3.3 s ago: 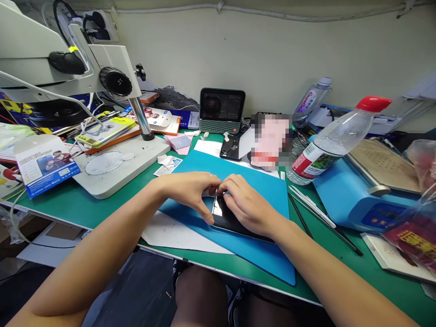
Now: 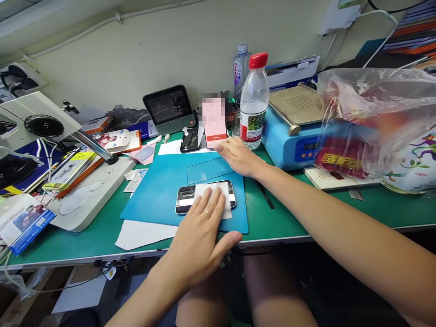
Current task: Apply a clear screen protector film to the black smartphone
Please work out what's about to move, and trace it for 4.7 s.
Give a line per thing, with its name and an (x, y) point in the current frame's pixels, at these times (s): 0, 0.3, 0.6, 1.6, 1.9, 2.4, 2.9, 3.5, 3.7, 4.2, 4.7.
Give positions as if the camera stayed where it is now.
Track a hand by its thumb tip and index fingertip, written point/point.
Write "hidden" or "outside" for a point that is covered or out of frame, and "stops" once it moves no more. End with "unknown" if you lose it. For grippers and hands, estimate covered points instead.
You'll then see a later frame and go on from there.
white cleaning wipe: (213, 199) (221, 195) (184, 202) (193, 194) (226, 193) (185, 203) (226, 199) (190, 199) (224, 197) (201, 211) (219, 208)
left hand: (238, 228)/(227, 193) (246, 229)/(230, 190) (200, 223)/(194, 192) (230, 217)/(205, 184) (285, 232)/(238, 182) (214, 227)/(195, 193) (270, 241)/(235, 192) (229, 223)/(205, 189) (265, 230)/(232, 188) (218, 237)/(215, 202) (228, 232)/(233, 203)
right hand: (216, 145)/(211, 156) (218, 146)/(211, 157) (219, 143)/(211, 153) (223, 137)/(211, 145) (222, 138)/(210, 145) (224, 138)/(213, 146) (224, 138)/(212, 145) (222, 138)/(212, 147) (222, 139)/(214, 150) stops

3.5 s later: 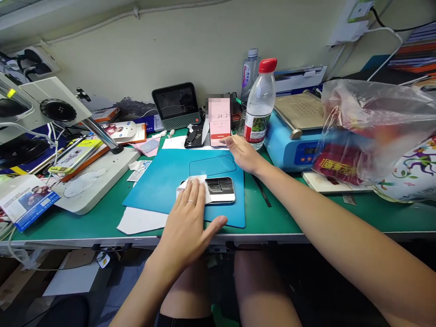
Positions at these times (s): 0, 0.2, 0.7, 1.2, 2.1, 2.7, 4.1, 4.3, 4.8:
clear screen protector: (213, 165) (213, 166) (213, 166) (214, 167) (211, 167) (211, 169) (203, 163) (206, 167) (204, 170)
white cleaning wipe: (193, 190) (226, 191) (202, 201) (218, 200) (185, 197) (153, 178) stops
left hand: (228, 217)/(207, 184) (261, 225)/(233, 184) (216, 228)/(216, 196) (226, 225)/(232, 199) (191, 214)/(198, 192) (157, 180)/(159, 179) (184, 149)/(189, 159) (187, 153)/(192, 162) (189, 165)/(192, 175)
right hand: (228, 136)/(216, 145) (228, 137)/(218, 147) (230, 135)/(219, 148) (229, 136)/(218, 148) (215, 172)/(211, 153) (220, 178)/(213, 152) (217, 151)/(220, 159) (218, 152)/(221, 160) (212, 159)/(215, 164)

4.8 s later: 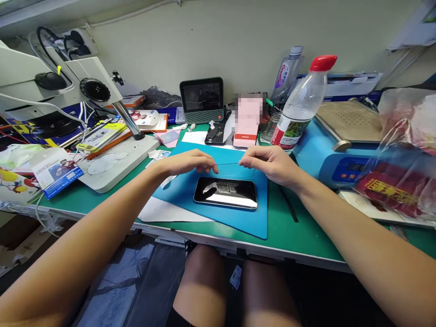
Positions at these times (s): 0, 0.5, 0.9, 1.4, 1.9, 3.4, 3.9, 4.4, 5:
clear screen protector: (228, 172) (229, 183) (229, 178) (229, 187) (225, 189) stops
left hand: (213, 164)/(214, 175) (221, 171)/(224, 163) (224, 191)/(225, 160) (209, 208)/(210, 174) (208, 205)/(209, 178) stops
right hand: (240, 161)/(241, 167) (234, 172)/(236, 176) (237, 192)/(232, 166) (241, 202)/(241, 178) (238, 213)/(237, 182) (250, 220)/(241, 183) (248, 216)/(241, 184) stops

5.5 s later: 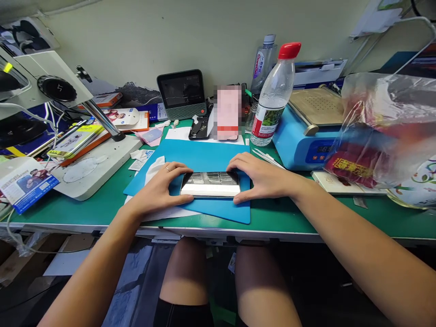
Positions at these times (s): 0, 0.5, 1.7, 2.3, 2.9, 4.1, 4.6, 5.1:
white cleaning wipe: (155, 168) (155, 168) (155, 168) (155, 168) (184, 175) (191, 178) (218, 184) (196, 183)
left hand: (194, 196)/(194, 173) (194, 196)/(194, 172) (193, 194)/(193, 172) (162, 165)/(166, 159) (182, 179)/(185, 183) (189, 181)/(193, 185) (231, 203)/(231, 185) (208, 199)/(201, 179)
right hand: (233, 204)/(226, 173) (233, 195)/(227, 172) (234, 199)/(226, 172) (230, 182)/(226, 173) (232, 174)/(225, 170) (236, 166)/(225, 171) (244, 166)/(226, 169) (243, 166)/(226, 170)

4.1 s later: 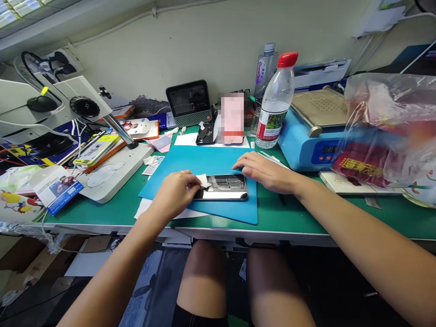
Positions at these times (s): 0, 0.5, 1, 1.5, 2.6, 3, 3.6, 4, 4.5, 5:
white cleaning wipe: (200, 182) (225, 186) (205, 186) (220, 196) (226, 194) (207, 193) (238, 186) (191, 194) (198, 197) (223, 200)
left hand: (198, 184)/(202, 188) (238, 204)/(237, 187) (216, 201)/(209, 182) (235, 216)/(225, 189) (214, 214)/(234, 194) (198, 213)/(214, 191) (255, 214)/(247, 181) (203, 210)/(202, 188) (198, 218)/(208, 194) (242, 222)/(236, 192)
right hand: (242, 169)/(232, 174) (249, 169)/(233, 173) (248, 168)/(233, 173) (252, 169)/(233, 173) (253, 166)/(233, 173) (254, 164)/(233, 172) (251, 165)/(232, 169) (252, 164)/(232, 169) (248, 165)/(230, 170) (253, 164)/(232, 168)

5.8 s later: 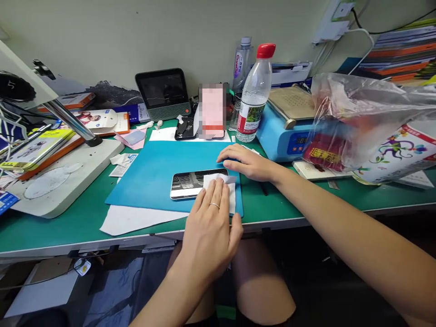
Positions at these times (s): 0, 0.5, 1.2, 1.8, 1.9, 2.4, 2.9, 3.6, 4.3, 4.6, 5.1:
white cleaning wipe: (220, 191) (162, 177) (149, 180) stops
left hand: (237, 213)/(228, 186) (160, 178)/(165, 182) (180, 202)/(177, 166) (180, 202)/(175, 174) (181, 202)/(174, 174) (178, 202)/(175, 175) stops
right hand: (222, 166)/(218, 168) (222, 167)/(215, 167) (189, 170)/(183, 171) (178, 169)/(173, 175) (176, 169)/(173, 175) (176, 168)/(174, 175) (173, 170)/(174, 176) (175, 169)/(172, 175) (172, 171)/(173, 177) stops

